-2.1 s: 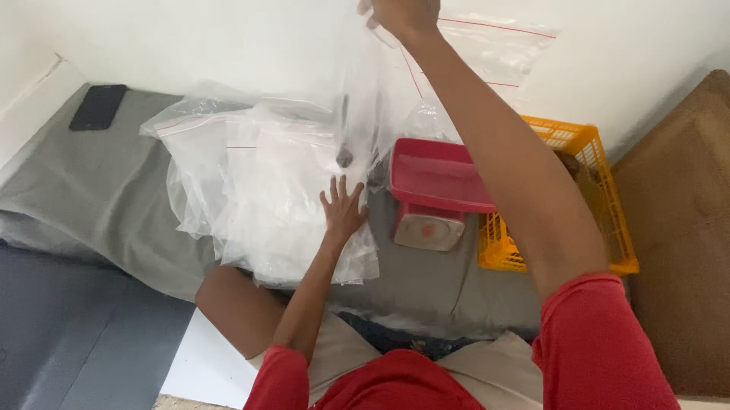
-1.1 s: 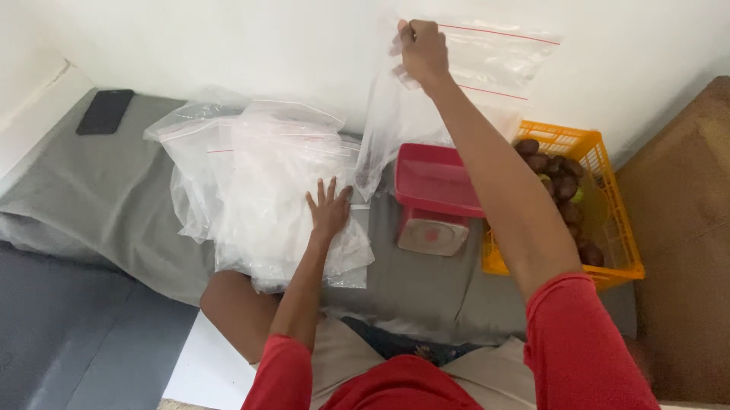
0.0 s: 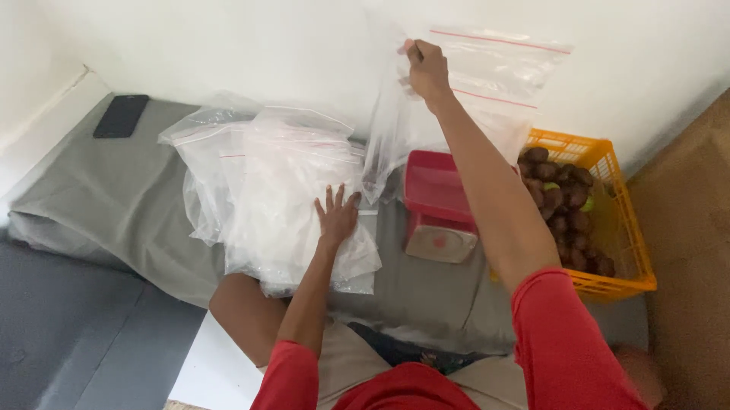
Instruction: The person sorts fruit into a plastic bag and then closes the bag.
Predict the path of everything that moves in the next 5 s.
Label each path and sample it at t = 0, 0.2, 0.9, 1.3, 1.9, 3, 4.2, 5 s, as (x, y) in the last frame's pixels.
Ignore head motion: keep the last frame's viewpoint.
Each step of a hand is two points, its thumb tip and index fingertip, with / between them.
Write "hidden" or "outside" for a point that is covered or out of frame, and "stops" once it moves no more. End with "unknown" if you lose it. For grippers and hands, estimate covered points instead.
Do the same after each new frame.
clear zip bag with a fruit inside: (391, 114) (390, 111) (412, 118) (425, 115) stops
dark brown fruit: hidden hidden hidden hidden hidden hidden (521, 260) (441, 178)
left hand: (353, 208)/(354, 194) (354, 208)/(355, 193) (354, 208)/(355, 187) (361, 201)/(359, 193) (353, 203)/(354, 180) (471, 285)/(479, 277) (492, 266)/(510, 247) (437, 193)/(441, 160)
right hand: (411, 45)/(398, 56) (407, 40)/(392, 49) (439, 70)/(444, 78) (509, 115)/(523, 94) (567, 229)/(572, 225) (538, 269)/(541, 256) (500, 256)/(504, 247) (564, 235)/(585, 229)

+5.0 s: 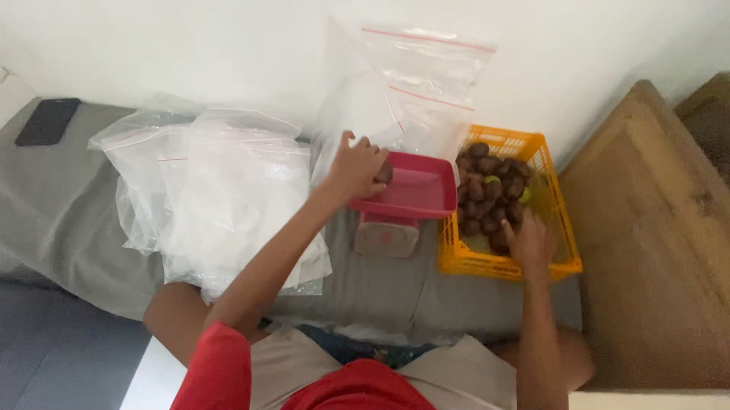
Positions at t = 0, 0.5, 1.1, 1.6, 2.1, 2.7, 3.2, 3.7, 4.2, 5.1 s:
dark brown fruit: hidden hidden hidden hidden hidden hidden (508, 216) (488, 199) (431, 172) (421, 180)
left hand: (382, 187)/(383, 155) (391, 189)/(389, 162) (389, 191)/(385, 162) (383, 187)/(383, 159) (402, 170)/(405, 167) (445, 210)/(453, 198) (463, 218)/(470, 198) (478, 223)/(493, 185) (431, 194)/(438, 164) (422, 191)/(420, 169)
right hand: (503, 222)/(521, 216) (504, 226)/(517, 226) (515, 237)/(522, 235) (515, 246)/(508, 238) (514, 249)/(510, 241) (498, 246)/(505, 242) (512, 209)/(512, 207) (486, 210)/(505, 194) (484, 196)/(498, 185) (517, 229)/(531, 229)

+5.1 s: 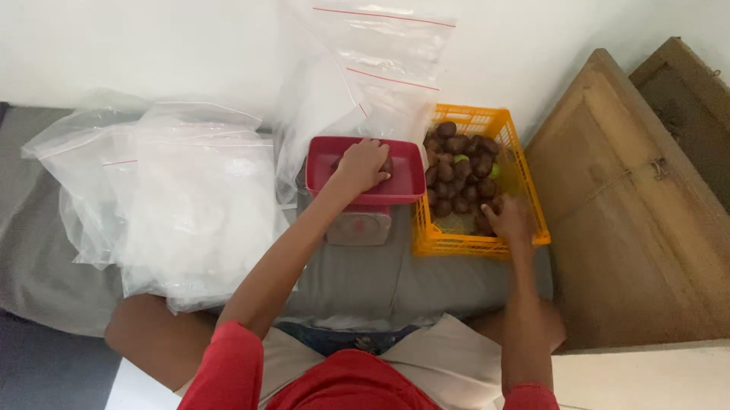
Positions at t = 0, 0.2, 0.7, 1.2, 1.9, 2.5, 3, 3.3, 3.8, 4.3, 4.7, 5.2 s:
dark brown fruit: hidden hidden hidden hidden hidden (480, 191) (433, 178) (363, 158) (355, 170) (356, 177) (356, 178) (355, 183)
left hand: (387, 177)/(383, 155) (387, 178)/(384, 156) (390, 175)/(387, 152) (415, 176)/(410, 157) (427, 186)/(426, 165) (457, 211)/(471, 174) (425, 198)/(437, 161) (370, 178)/(367, 141) (359, 187)/(355, 159) (358, 188)/(352, 166) (359, 185)/(352, 165) (361, 178)/(351, 157)
right hand: (484, 208)/(498, 206) (483, 208)/(497, 207) (481, 222)/(494, 213) (483, 232)/(495, 231) (468, 229)/(482, 228) (484, 184)/(484, 196) (437, 183)/(440, 187) (461, 187)/(466, 178) (505, 192)/(515, 207) (511, 203)/(523, 211) (511, 221)/(515, 224) (515, 226)/(512, 228)

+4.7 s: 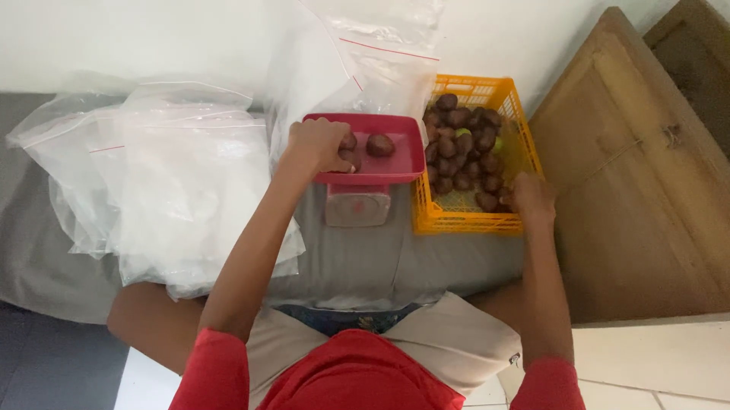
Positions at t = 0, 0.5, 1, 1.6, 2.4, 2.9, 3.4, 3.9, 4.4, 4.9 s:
dark brown fruit: hidden hidden hidden (411, 156) (388, 155) (382, 163) stops
left hand: (352, 168)/(345, 146) (354, 161)/(343, 139) (354, 145)/(357, 125) (411, 183)/(416, 129) (379, 173)/(392, 146) (378, 176)/(388, 153) (379, 168)/(381, 149) (380, 165)/(381, 152) (265, 191)/(249, 171) (233, 228)/(217, 211)
right hand: (512, 199)/(516, 203) (516, 205)/(512, 207) (514, 184)/(515, 191) (421, 162)/(421, 139) (478, 174)/(487, 170) (467, 189)/(475, 190) (471, 183)/(480, 190) (471, 182)/(480, 187) (468, 182)/(478, 189) (463, 179)/(472, 185)

